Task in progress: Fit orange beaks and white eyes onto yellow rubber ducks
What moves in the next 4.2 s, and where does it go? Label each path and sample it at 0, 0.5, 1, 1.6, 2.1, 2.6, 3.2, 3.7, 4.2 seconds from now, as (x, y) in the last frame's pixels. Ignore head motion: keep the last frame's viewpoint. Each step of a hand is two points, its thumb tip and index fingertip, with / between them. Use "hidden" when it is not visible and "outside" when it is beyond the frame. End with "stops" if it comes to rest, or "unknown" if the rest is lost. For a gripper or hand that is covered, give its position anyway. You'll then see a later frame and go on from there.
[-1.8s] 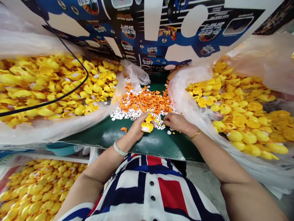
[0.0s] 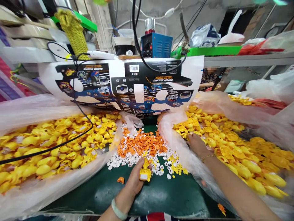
yellow duck half with white insert: (145, 173) (143, 168) (135, 171) (134, 174) (141, 181) (141, 182) (147, 177) (142, 176) (140, 178)
yellow duck shell half: hidden (181, 153) (154, 190) (153, 193) (143, 174) (143, 178) (148, 175) (144, 177) (141, 178)
left hand: (145, 158)/(147, 158) (141, 156)/(143, 157) (133, 159)/(135, 159) (131, 159)/(137, 162) (135, 160)/(146, 164) (140, 162)/(148, 168) (150, 185)/(148, 168) (143, 176)/(139, 162) (138, 162)/(139, 165)
right hand: (188, 141)/(188, 139) (185, 150)/(182, 148) (164, 185)/(157, 181) (159, 206)/(153, 195) (146, 184)/(141, 176) (146, 186)/(142, 178) (146, 182)/(146, 172) (142, 185)/(145, 172) (137, 190)/(143, 174)

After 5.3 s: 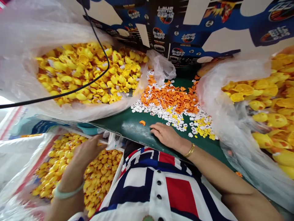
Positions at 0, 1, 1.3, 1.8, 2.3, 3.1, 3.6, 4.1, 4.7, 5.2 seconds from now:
orange duck beak: (142, 123) (163, 129) (161, 125) (162, 124) (164, 124) (164, 122) (161, 125) (168, 116) (168, 125) (168, 124)
small white eye piece: hidden hidden hidden (167, 125) (167, 124) (166, 119) (163, 122) (171, 114) (170, 122) hidden
yellow duck half with white insert: hidden hidden hidden hidden hidden hidden hidden (154, 111) (158, 125) (162, 129)
left hand: (108, 146)/(104, 141) (164, 132)/(168, 130) (165, 128)/(163, 124) (165, 125)/(164, 122) (165, 128)/(166, 123) (149, 106)/(150, 105) (131, 85)/(128, 78) (147, 110)/(150, 101) (159, 113)/(161, 115) (165, 117)/(166, 122)
right hand: (151, 132)/(149, 130) (176, 123)/(174, 123) (167, 125)/(169, 125) (168, 124)/(166, 123) (168, 126)/(165, 126) (164, 124)/(164, 119) (162, 127)/(160, 121) (170, 120)/(168, 113) (168, 127)/(165, 122) (169, 128)/(169, 125)

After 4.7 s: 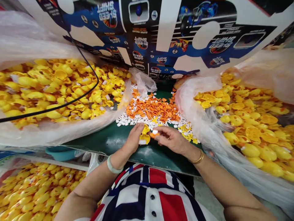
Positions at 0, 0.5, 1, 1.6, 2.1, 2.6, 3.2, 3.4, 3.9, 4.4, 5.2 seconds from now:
orange duck beak: (154, 135) (155, 134) (156, 137) (155, 145) hidden hidden hidden hidden hidden hidden hidden
yellow duck half with white insert: (145, 136) (149, 140) (150, 141) (148, 152) (149, 135) (149, 130) (150, 132) (150, 131) (150, 133) (152, 133) (148, 135)
left hand: (144, 124)/(147, 125) (150, 127)/(153, 132) (153, 132)/(156, 130) (153, 142)/(158, 139) (153, 126)/(157, 121) (150, 120)/(153, 119) (150, 121)/(152, 121) (150, 121)/(152, 121) (152, 123)/(154, 122) (154, 123)/(155, 122) (149, 123)/(153, 125)
right hand: (154, 137)/(151, 132) (156, 138)/(156, 135) (156, 139)/(154, 134) (157, 150)/(152, 139) (174, 135)/(173, 135) (170, 136)/(170, 137) (153, 143)/(151, 141) (153, 144)/(150, 141) (211, 120)/(210, 121) (221, 118)/(225, 115) (177, 156)/(171, 140)

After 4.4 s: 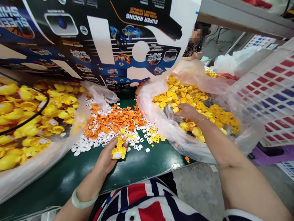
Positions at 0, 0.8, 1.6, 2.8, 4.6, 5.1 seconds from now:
yellow duck half with white insert: (119, 150) (115, 154) (119, 158) (113, 159) hidden hidden
yellow duck shell half: hidden (144, 154) (122, 153) (115, 156) hidden hidden
left hand: (119, 139)/(121, 136) (112, 141)/(119, 140) (110, 140)/(126, 141) (116, 160)/(110, 146) unknown
right hand: (174, 114)/(177, 111) (149, 163)/(141, 149) (125, 161)/(118, 156) (116, 170)/(117, 149) (131, 130)/(132, 131) (132, 149)/(132, 152)

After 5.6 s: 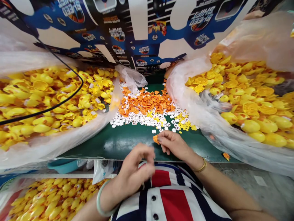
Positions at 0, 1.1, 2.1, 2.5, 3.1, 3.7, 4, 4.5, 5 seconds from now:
orange duck beak: (156, 139) (142, 135) (145, 138) (145, 137) (146, 140) (146, 136) (150, 130) (153, 129) (154, 131)
small white eye piece: hidden (151, 135) (148, 138) (148, 135) (148, 137) (148, 133) (154, 129) (152, 126) hidden
yellow duck half with white insert: hidden hidden hidden hidden hidden (119, 119) (142, 130) (144, 139) (147, 140)
left hand: (153, 162)/(150, 148) (144, 137)/(143, 132) (147, 142)/(147, 136) (146, 139)/(146, 135) (93, 106)/(82, 98) (114, 117)/(114, 122) (137, 126)/(140, 125) (141, 126)/(147, 126) (144, 127)/(153, 131)
right hand: (157, 139)/(158, 143) (153, 136)/(153, 134) (149, 138)/(148, 139) (150, 139)/(147, 133) (148, 142)/(147, 135) (149, 139)/(146, 130) (153, 134)/(150, 128) (155, 133)/(152, 126) (154, 136)/(150, 128)

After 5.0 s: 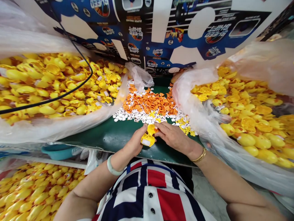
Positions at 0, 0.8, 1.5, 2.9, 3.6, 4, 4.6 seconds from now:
yellow duck half with white insert: (149, 136) (142, 129) (143, 120) (146, 123) (146, 122) (141, 128) (148, 136)
yellow duck shell half: hidden hidden hidden hidden (187, 126) (162, 144) (153, 131)
left hand: (148, 123)/(155, 129) (145, 120)/(150, 115) (141, 108)/(145, 109) (145, 112)/(149, 113) (145, 109)/(149, 111) (140, 114)/(145, 116) (144, 117)/(157, 123)
right hand: (155, 134)/(152, 126) (166, 123)/(163, 123) (161, 120)/(159, 120) (198, 101)/(195, 100) (194, 116)/(187, 120) (163, 144)/(161, 132) (152, 141)/(148, 130)

